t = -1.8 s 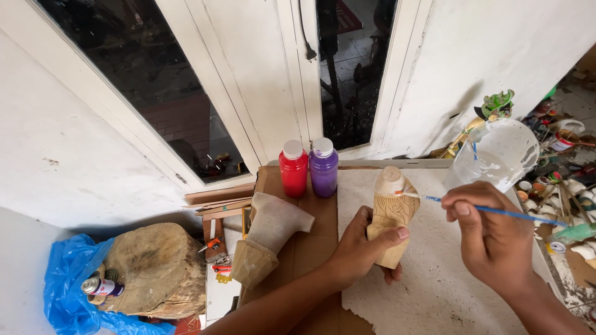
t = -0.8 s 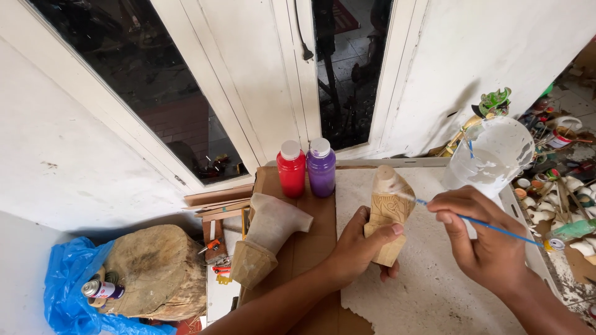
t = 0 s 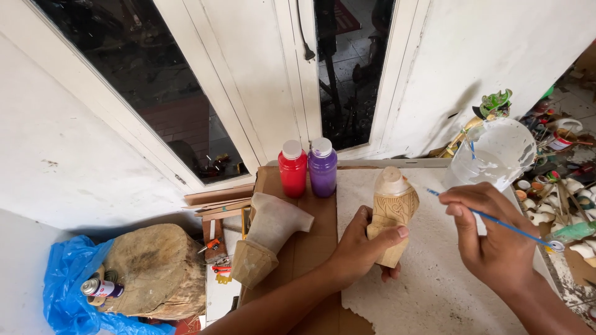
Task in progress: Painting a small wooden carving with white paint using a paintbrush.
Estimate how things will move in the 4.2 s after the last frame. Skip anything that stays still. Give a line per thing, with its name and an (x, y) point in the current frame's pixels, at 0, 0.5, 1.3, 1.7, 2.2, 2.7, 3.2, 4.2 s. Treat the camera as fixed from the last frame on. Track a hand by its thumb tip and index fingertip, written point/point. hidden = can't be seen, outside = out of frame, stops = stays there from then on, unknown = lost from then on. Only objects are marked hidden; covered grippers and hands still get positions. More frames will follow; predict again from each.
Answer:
carved wooden piece with hollow top: (393, 214) (393, 215) (393, 214) (396, 213) (396, 213) (394, 211) (399, 208) (388, 199)
thin blue paintbrush: (480, 213) (467, 222) (485, 205) (504, 206) (501, 210) (576, 154) (539, 152) (559, 156)
left hand: (406, 228)/(386, 223) (408, 229)/(387, 223) (409, 229)/(393, 221) (406, 229)/(389, 222) (392, 232)/(396, 220) (397, 237)/(386, 218) (396, 232)/(395, 207) (403, 235)/(393, 200)
right hand: (459, 204)/(447, 202) (446, 210)/(440, 203) (466, 198)/(456, 196) (480, 194)/(467, 192) (479, 203)/(464, 203) (566, 147)/(558, 148) (523, 148)/(529, 157) (587, 152)/(563, 164)

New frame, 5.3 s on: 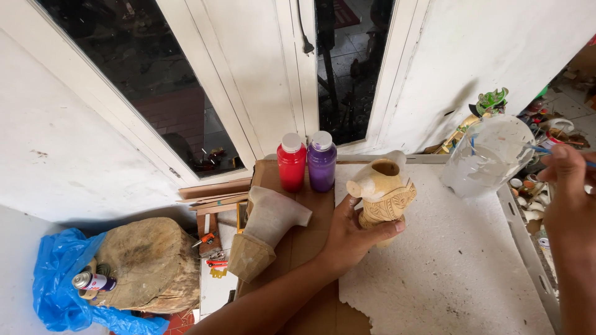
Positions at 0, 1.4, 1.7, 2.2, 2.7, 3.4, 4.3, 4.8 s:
thin blue paintbrush: (557, 154) (497, 221) (498, 216) (497, 220) (494, 230) (477, 245) (509, 210) (506, 222)
right hand: (563, 144)/(554, 155) (471, 205)/(475, 209) (475, 200)/(486, 205) (468, 207)/(482, 207) (459, 208)/(461, 225) (439, 232)/(449, 234) (498, 200)/(486, 200) (491, 220)/(479, 212)

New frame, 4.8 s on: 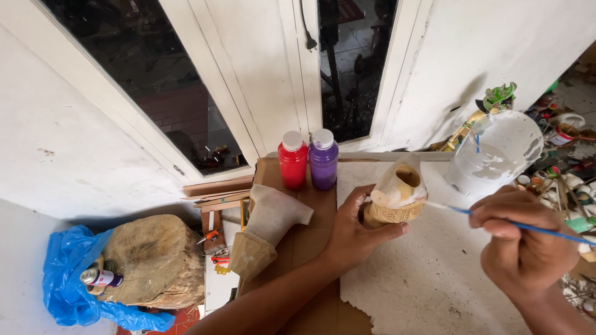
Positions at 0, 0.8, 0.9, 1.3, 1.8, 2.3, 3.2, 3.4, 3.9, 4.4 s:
thin blue paintbrush: (512, 224) (500, 226) (502, 228) (492, 223) (498, 223) (499, 221) (515, 213) (524, 206) (520, 220) (496, 244)
right hand: (497, 221)/(485, 213) (476, 223)/(459, 219) (475, 223)/(458, 220) (469, 210)/(455, 211) (475, 213)/(459, 217) (482, 214)/(464, 211) (509, 205)/(489, 209) (514, 193)/(498, 208) (492, 207)/(475, 211) (472, 226)/(450, 221)

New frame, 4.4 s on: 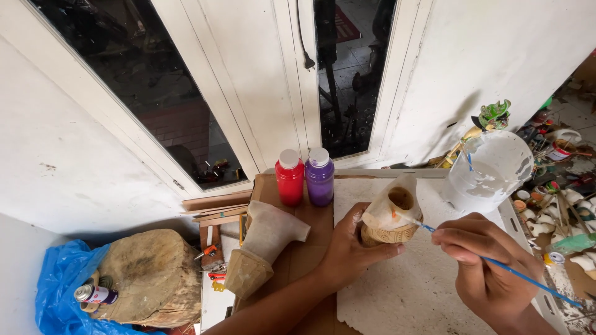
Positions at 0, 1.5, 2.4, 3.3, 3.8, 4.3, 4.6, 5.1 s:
thin blue paintbrush: (488, 260) (541, 163) (567, 196) (496, 238) (504, 236) (500, 242) (498, 239) (508, 237)
right hand: (464, 241)/(442, 237) (520, 159)/(517, 168) (563, 186)/(548, 189) (474, 233)/(469, 225) (481, 226)/(475, 224) (473, 235)/(462, 225) (475, 233)/(459, 220) (496, 230)/(479, 229)

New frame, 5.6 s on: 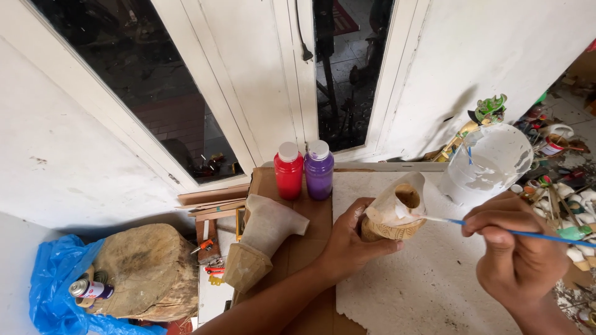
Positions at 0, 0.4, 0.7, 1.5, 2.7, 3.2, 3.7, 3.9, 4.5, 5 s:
thin blue paintbrush: (508, 232) (510, 238) (496, 262) (490, 243) (500, 227) (516, 218) (513, 219) (500, 238) (500, 233) (509, 223)
right hand: (494, 226)/(475, 222) (488, 231)/(468, 228) (465, 250)/(447, 236) (463, 231)/(445, 215) (481, 220)/(457, 217) (507, 210)/(485, 217) (494, 207)/(475, 214) (482, 227)/(459, 224) (477, 221)/(455, 218) (485, 212)/(465, 220)

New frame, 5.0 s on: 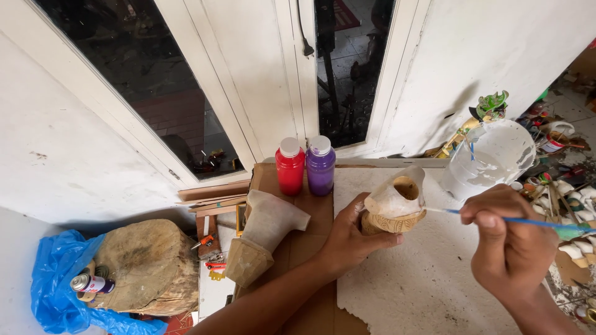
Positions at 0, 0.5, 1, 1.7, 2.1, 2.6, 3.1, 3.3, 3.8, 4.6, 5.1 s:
thin blue paintbrush: (512, 220) (504, 229) (489, 245) (467, 269) (480, 266) (463, 268) (471, 255) (466, 248) (472, 242) (489, 231) (498, 226)
left hand: (401, 238)/(393, 202) (400, 236)/(389, 204) (401, 236)/(390, 203) (403, 242)/(384, 207) (404, 243)/(381, 207) (402, 240)/(381, 205) (401, 239)/(382, 205) (402, 239)/(385, 203) stops
right hand: (488, 208)/(468, 216) (478, 217)/(456, 218) (459, 239)/(438, 226) (426, 257)/(422, 241) (437, 245)/(435, 234) (430, 256)/(423, 244) (441, 244)/(429, 230) (439, 238)/(427, 224) (447, 229)/(429, 219) (467, 223)/(448, 214) (482, 218)/(462, 211)

